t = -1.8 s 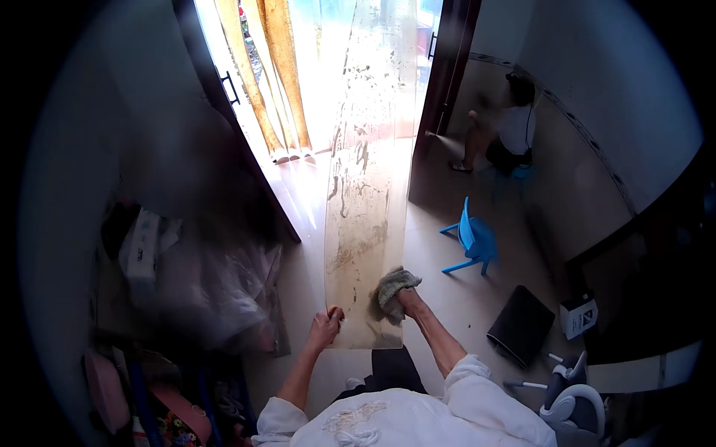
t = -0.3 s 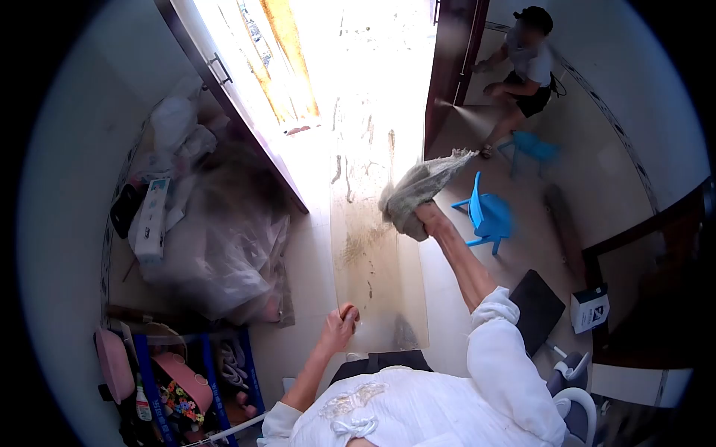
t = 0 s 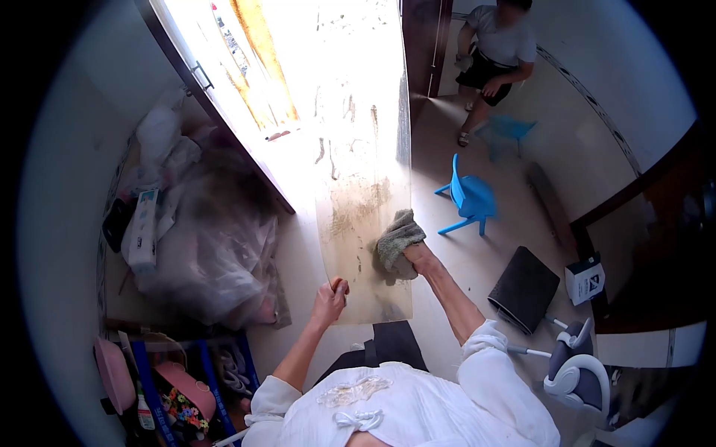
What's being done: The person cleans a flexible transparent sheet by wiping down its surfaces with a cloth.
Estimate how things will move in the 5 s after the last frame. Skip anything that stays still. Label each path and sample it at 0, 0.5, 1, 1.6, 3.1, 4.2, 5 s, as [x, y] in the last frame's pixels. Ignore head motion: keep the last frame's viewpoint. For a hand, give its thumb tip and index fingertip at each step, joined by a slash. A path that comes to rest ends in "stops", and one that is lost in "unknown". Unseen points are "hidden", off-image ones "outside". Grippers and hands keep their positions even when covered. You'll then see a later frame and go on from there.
transparent plastic curtain strip: [361, 173] [359, 185] [359, 156] [358, 145] [329, 92] [355, 84] [295, 64]
gray-green cloth: [398, 241] [402, 310] [435, 248] [394, 204] [359, 223] [370, 199] [344, 219]
left hand: [344, 282]/[345, 293] [345, 277]/[346, 290] [350, 252]/[353, 264] [346, 252]/[358, 253] [331, 207]/[357, 205] [349, 217]/[353, 201] [321, 227]/[315, 212]
right hand: [387, 242]/[385, 232] [394, 305]/[394, 298] [445, 234]/[432, 231] [394, 200]/[386, 196] [345, 225]/[346, 214] [354, 216]/[354, 204] [330, 213]/[323, 203]

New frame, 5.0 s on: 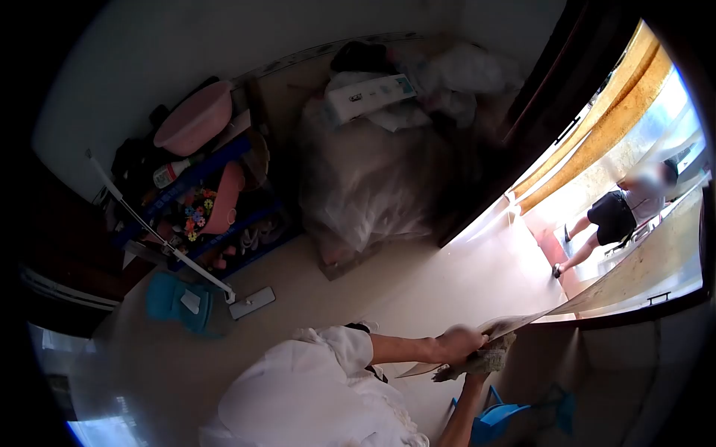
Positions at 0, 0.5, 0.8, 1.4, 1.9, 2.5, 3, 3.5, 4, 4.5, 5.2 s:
transparent plastic curtain strip: [615, 282] [586, 279] [579, 300] [572, 315] [591, 326] [583, 315] [617, 280] [559, 305] [566, 331] [561, 331] [594, 335]
gray-green cloth: [481, 358] [525, 328] [474, 354] [529, 336] [553, 327] [508, 361] [552, 310] [483, 353] [534, 360] [497, 351] [520, 354]
left hand: [475, 352]/[487, 340] [476, 364]/[494, 353] [468, 342]/[472, 339] [486, 352]/[488, 358] [489, 366]/[490, 374] [469, 361]/[465, 370] [493, 371]/[494, 375] [470, 340]/[465, 347] [481, 350]/[472, 355] [473, 345]/[474, 345] [505, 353]/[520, 309]
right hand: [484, 344]/[491, 332] [514, 320]/[532, 308] [457, 350]/[470, 342] [498, 336]/[508, 323] [546, 311]/[559, 302] [476, 368]/[484, 356] [544, 304]/[547, 296] [470, 359]/[478, 348] [539, 355]/[535, 345] [533, 393]/[545, 392] [534, 371]/[531, 363]

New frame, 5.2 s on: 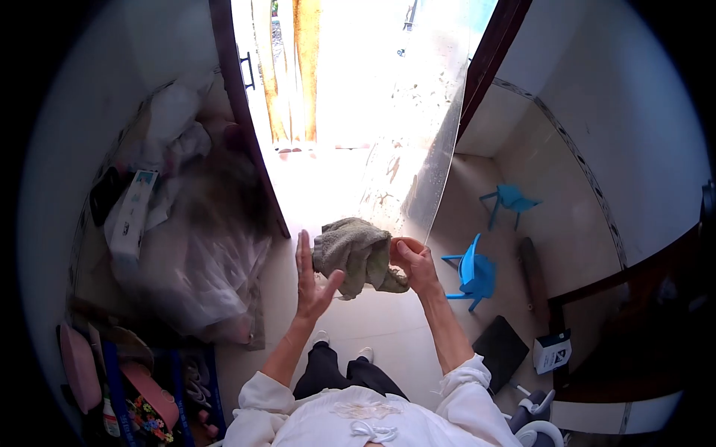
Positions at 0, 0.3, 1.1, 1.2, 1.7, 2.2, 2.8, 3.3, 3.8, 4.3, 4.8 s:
transparent plastic curtain strip: [412, 162] [418, 150] [431, 133] [430, 138] [433, 155] [423, 157] [419, 192] [412, 211] [403, 243] [395, 243] [424, 229]
gray-green cloth: [358, 256] [381, 259] [397, 215] [399, 236] [437, 84] [400, 228] [414, 265] [403, 274] [368, 326] [346, 313] [402, 290]
left hand: [345, 271]/[313, 235] [373, 249]/[363, 230] [405, 195]/[422, 205] [410, 227]/[425, 230] [440, 70]/[457, 78] [413, 210]/[426, 219] [422, 265]/[434, 265] [407, 259]/[419, 269] [367, 308]/[384, 308] [358, 300]/[359, 301] [421, 296]/[435, 264]
right hand: [402, 243]/[392, 242] [412, 246]/[403, 248] [425, 248]/[417, 255] [433, 249]/[426, 261] [436, 263]/[432, 274] [437, 253]/[434, 263] [436, 265]/[430, 279] [430, 259]/[426, 277] [429, 261]/[427, 278] [414, 289]/[408, 292] [423, 297]/[420, 284]

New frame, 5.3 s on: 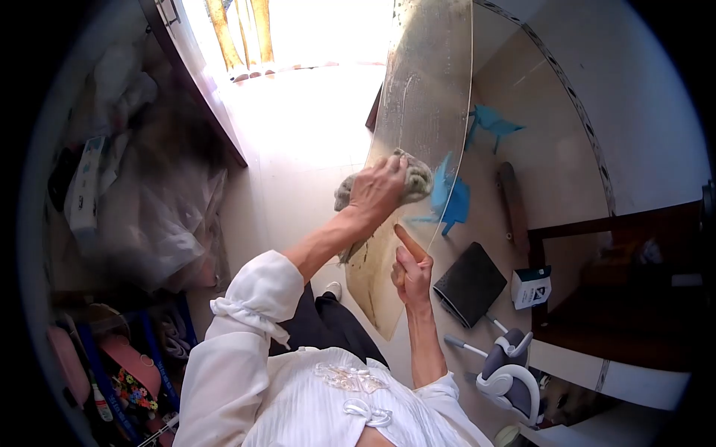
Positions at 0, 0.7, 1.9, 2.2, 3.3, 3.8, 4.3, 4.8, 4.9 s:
transparent plastic curtain strip: [420, 140] [416, 141] [432, 169] [436, 165] [414, 183] [392, 173] [351, 130] [363, 112] [363, 110]
gray-green cloth: [386, 190] [392, 239] [417, 266] [405, 227] [377, 246] [322, 226] [272, 209] [319, 231] [321, 204]
left hand: [404, 185]/[401, 165] [419, 206]/[422, 197] [417, 296]/[440, 256] [423, 247]/[436, 208] [372, 225]/[384, 223] [337, 206]/[341, 209] [311, 227]/[316, 204] [348, 248]/[346, 235] [344, 199]/[339, 185]
right hand: [399, 250]/[396, 229] [410, 264]/[404, 258] [457, 241]/[446, 220] [454, 234]/[444, 210] [465, 220]/[454, 198] [427, 236]/[416, 218] [355, 222]/[343, 229] [387, 204]/[373, 219] [388, 199]/[372, 212]

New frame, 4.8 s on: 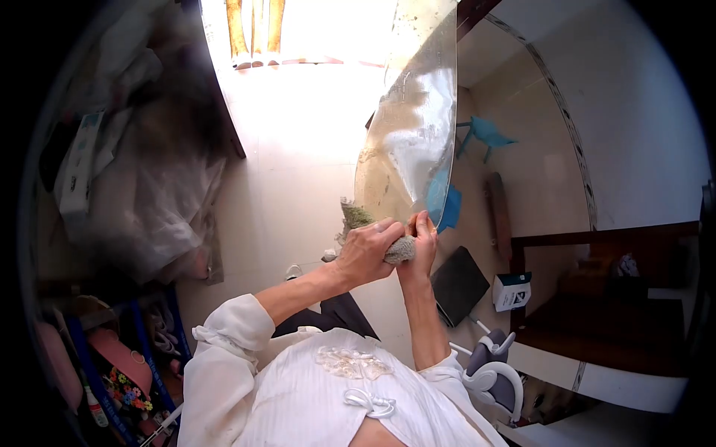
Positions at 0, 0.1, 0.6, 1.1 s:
gray-green cloth: [369, 232] [370, 208] [358, 235] [399, 238]
left hand: [394, 250]/[396, 238] [391, 205]/[388, 192] [375, 218]/[383, 215] [416, 218]/[420, 215]
right hand: [426, 212]/[415, 224] [429, 209]/[416, 219] [454, 192]/[441, 204] [443, 204]/[430, 222]

